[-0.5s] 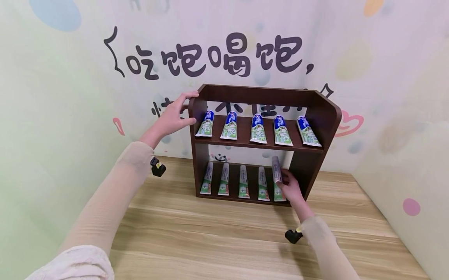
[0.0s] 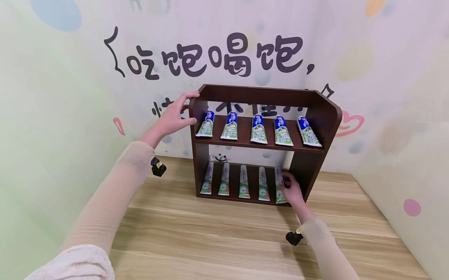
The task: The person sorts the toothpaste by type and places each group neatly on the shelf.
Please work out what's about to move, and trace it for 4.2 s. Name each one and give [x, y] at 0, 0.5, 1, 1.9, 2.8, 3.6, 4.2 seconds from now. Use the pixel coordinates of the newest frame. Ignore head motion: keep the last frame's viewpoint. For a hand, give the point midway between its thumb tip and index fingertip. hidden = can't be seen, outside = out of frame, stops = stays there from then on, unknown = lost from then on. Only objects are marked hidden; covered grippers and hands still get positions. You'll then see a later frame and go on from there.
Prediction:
right hand: [279, 179] [278, 184] [278, 187] stops

